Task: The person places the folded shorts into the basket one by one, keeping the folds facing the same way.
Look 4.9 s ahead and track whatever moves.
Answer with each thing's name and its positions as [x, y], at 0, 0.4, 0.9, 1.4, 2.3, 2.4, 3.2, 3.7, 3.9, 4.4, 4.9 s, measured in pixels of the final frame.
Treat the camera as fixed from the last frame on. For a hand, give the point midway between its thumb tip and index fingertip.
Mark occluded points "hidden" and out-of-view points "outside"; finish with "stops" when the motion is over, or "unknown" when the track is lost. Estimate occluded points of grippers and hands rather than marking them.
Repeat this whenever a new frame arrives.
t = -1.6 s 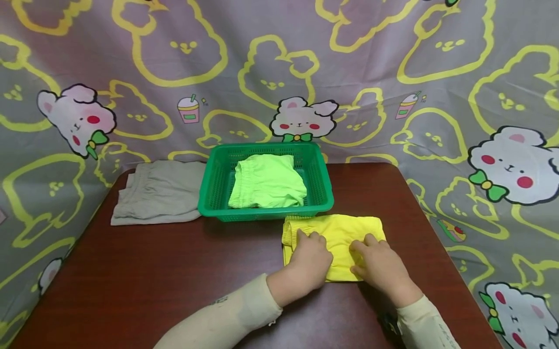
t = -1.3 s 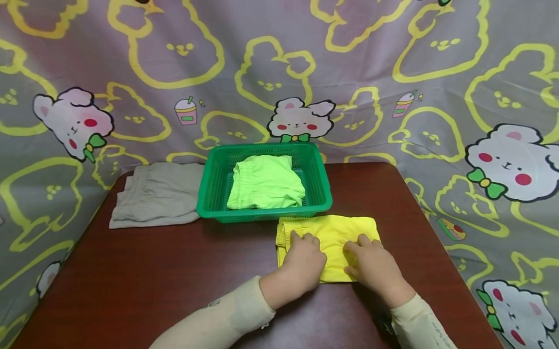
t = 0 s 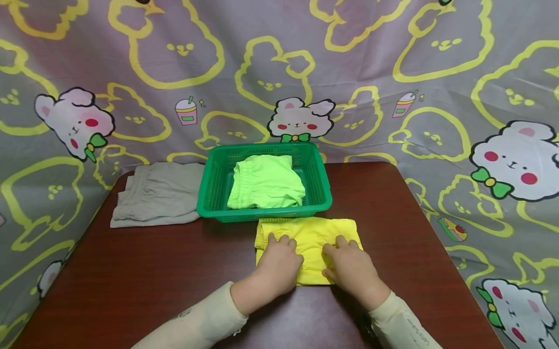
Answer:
yellow folded shorts: [310, 250] [303, 250] [296, 250] [289, 252] [276, 251] [275, 251] [268, 251] stops
left hand: [293, 269] [287, 269] [279, 270] [271, 272] [256, 272] [255, 272] [249, 269] [249, 268] [250, 269] [244, 251] [228, 244]
right hand: [326, 266] [320, 267] [313, 266] [306, 267] [292, 267] [291, 267] [284, 265] [285, 263] [286, 261] [296, 249] [312, 239]

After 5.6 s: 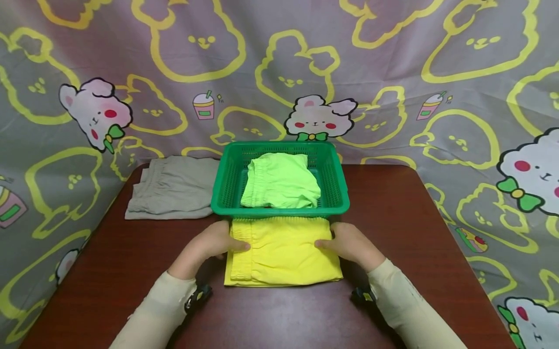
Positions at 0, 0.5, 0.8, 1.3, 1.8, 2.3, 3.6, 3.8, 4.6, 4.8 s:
yellow folded shorts: [282, 250] [282, 250] [281, 251] [280, 251] [283, 254] [282, 255] [283, 228] [284, 220] [284, 197] [283, 191]
left hand: [240, 238] [242, 236] [244, 234] [249, 240] [248, 245] [242, 244] [236, 213] [237, 205] [241, 185] [242, 180]
right hand: [322, 243] [320, 243] [317, 242] [315, 243] [319, 247] [321, 246] [330, 218] [332, 210] [327, 186] [327, 181]

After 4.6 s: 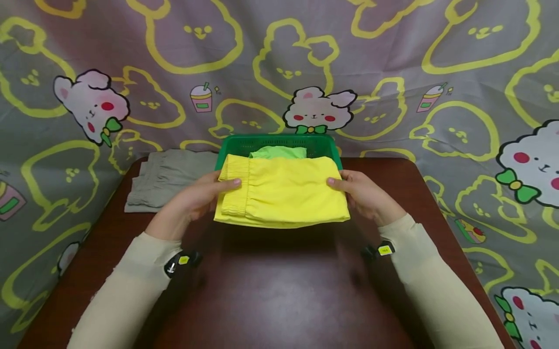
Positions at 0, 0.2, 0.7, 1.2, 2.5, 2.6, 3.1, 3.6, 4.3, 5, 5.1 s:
yellow folded shorts: [282, 190] [281, 184] [279, 173] [278, 166] [278, 168] [278, 169] [279, 172] stops
left hand: [240, 178] [241, 174] [239, 161] [239, 154] [241, 160] [240, 160] [240, 166] [239, 164] [238, 165] [239, 175] [240, 176]
right hand: [325, 179] [325, 175] [323, 166] [320, 158] [318, 161] [318, 162] [323, 167] [324, 162] [321, 160] stops

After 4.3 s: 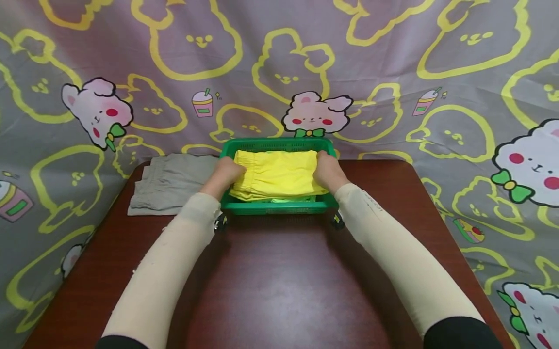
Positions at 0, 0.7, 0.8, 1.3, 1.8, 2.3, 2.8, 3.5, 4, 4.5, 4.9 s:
left hand: [239, 167] [240, 176] [241, 178] [237, 177] [235, 176] [233, 177] [239, 178] [229, 187] [212, 195] [197, 196] [191, 194]
right hand: [319, 161] [316, 163] [315, 164] [314, 164] [314, 169] [310, 172] [308, 176] [301, 182] [297, 186] [285, 194] [265, 204]

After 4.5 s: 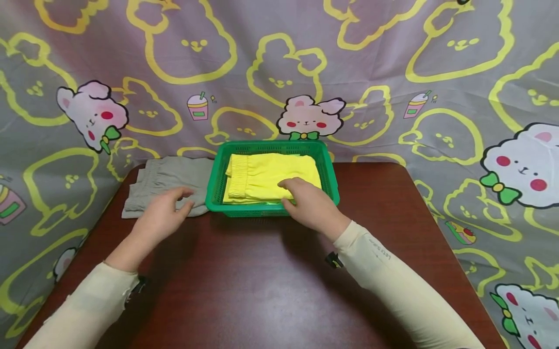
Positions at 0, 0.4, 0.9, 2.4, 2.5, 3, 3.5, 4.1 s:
gray folded shorts: [171, 186] [171, 186] [171, 186] [172, 188] [172, 189] [171, 192] [171, 197] [169, 200]
left hand: [192, 197] [186, 196] [178, 191] [174, 197] [174, 198] [174, 202] [173, 207] [173, 211]
right hand: [279, 195] [259, 205] [232, 221] [211, 237] [211, 237] [208, 235] [205, 233] [197, 227]

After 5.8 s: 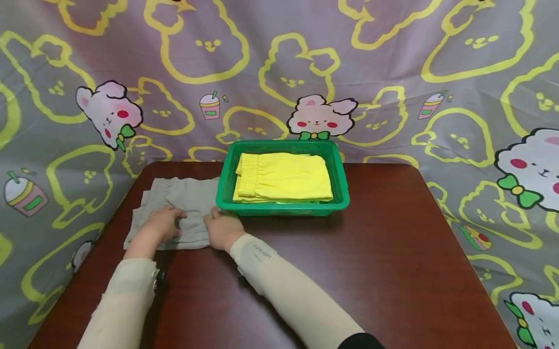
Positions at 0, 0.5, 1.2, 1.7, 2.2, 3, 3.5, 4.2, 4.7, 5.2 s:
gray folded shorts: [177, 212] [176, 219] [178, 228] [177, 235] [177, 241] [180, 246] [182, 249] [187, 253] [193, 256] [199, 258]
left hand: [181, 226] [180, 232] [179, 241] [179, 247] [178, 254] [179, 260] [180, 264] [185, 269] [190, 273] [198, 276]
right hand: [207, 225] [206, 231] [207, 241] [207, 248] [207, 254] [205, 265] [206, 271] [210, 278] [217, 280] [226, 282]

